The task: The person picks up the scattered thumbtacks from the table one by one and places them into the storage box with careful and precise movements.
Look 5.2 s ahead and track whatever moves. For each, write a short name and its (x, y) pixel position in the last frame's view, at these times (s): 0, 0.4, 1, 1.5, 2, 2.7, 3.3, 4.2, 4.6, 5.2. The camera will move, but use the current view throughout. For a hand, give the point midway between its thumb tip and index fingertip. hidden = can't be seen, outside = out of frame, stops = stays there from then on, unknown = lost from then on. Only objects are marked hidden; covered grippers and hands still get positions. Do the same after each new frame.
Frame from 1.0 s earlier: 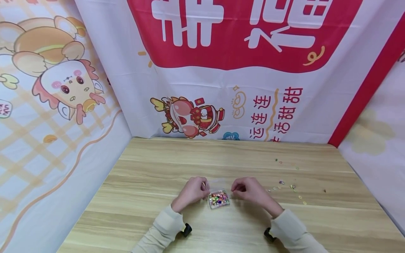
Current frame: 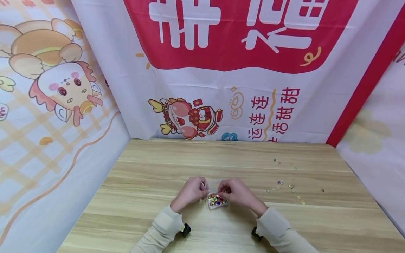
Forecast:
silvery thumbtack: (268, 190) (268, 190) (268, 190) (268, 190) (267, 190) (267, 190) (261, 192) (244, 191) (237, 192) (227, 194)
right hand: (216, 195) (221, 195) (248, 192) (264, 190) (264, 191) (264, 191) (258, 190) (242, 190) (234, 191) (225, 195)

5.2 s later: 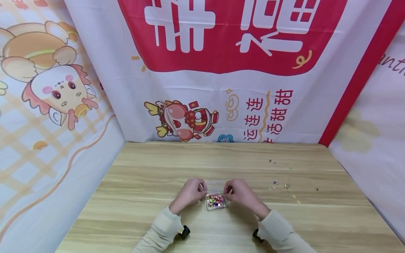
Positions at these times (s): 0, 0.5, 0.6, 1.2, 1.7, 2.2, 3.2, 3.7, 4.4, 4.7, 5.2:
pale metallic thumbtack: (274, 187) (274, 187) (274, 187) (274, 187) (272, 187) (269, 188) (268, 189) (258, 192) (242, 193) (237, 193) (231, 192)
right hand: (222, 196) (219, 194) (221, 194) (242, 193) (257, 192) (266, 190) (265, 190) (255, 191) (239, 191) (235, 191) (228, 191)

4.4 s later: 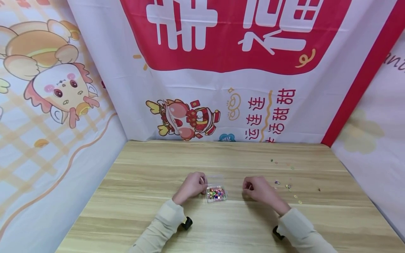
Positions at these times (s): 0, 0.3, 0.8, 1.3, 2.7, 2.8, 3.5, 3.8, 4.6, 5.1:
pale metallic thumbtack: (243, 193) (238, 193) (232, 191) (226, 191) hidden hidden hidden hidden hidden hidden
small pale thumbtack: hidden hidden hidden hidden hidden hidden hidden (273, 185) (273, 189) (265, 189)
right hand: (240, 190) (236, 191) (229, 190) (223, 191) (242, 190) (246, 190) (267, 190) (270, 189) (270, 190) (262, 189)

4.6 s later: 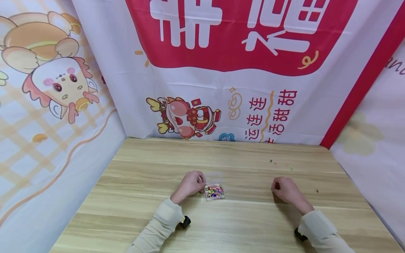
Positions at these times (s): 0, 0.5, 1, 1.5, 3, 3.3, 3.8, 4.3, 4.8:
small pale thumbtack: (272, 189) (264, 190) (253, 189) (240, 188) (221, 190) hidden hidden hidden hidden
right hand: (270, 190) (261, 190) (251, 187) (238, 188) (218, 191) (233, 193) (253, 195) (272, 196) (292, 200)

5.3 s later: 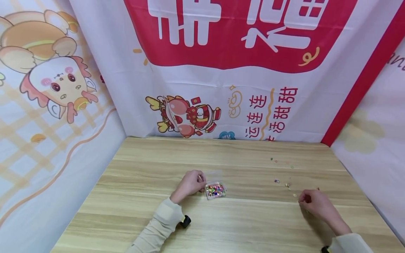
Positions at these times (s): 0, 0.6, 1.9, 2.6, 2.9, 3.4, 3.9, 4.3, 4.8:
yellow thumbtack: (300, 200) (299, 201) (261, 193) (243, 190) (236, 191) (225, 189) (220, 190) hidden hidden
right hand: (296, 203) (296, 202) (258, 191) (240, 190) (234, 191) (222, 190) (217, 190) (230, 191) (248, 191)

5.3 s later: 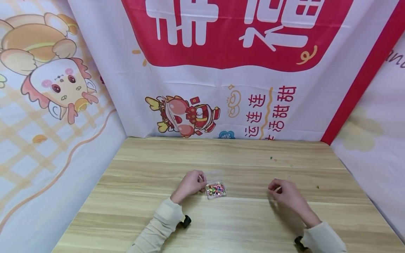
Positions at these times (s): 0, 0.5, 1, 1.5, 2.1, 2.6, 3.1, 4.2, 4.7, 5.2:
yellow thumbtack: (294, 193) (293, 193) (292, 193) (292, 194) (279, 193) (264, 192) (252, 191) (225, 189) (218, 188) hidden
right hand: (265, 191) (280, 191) (288, 195) (290, 196) (277, 193) (261, 191) (250, 190) (223, 190) (215, 190) (230, 189)

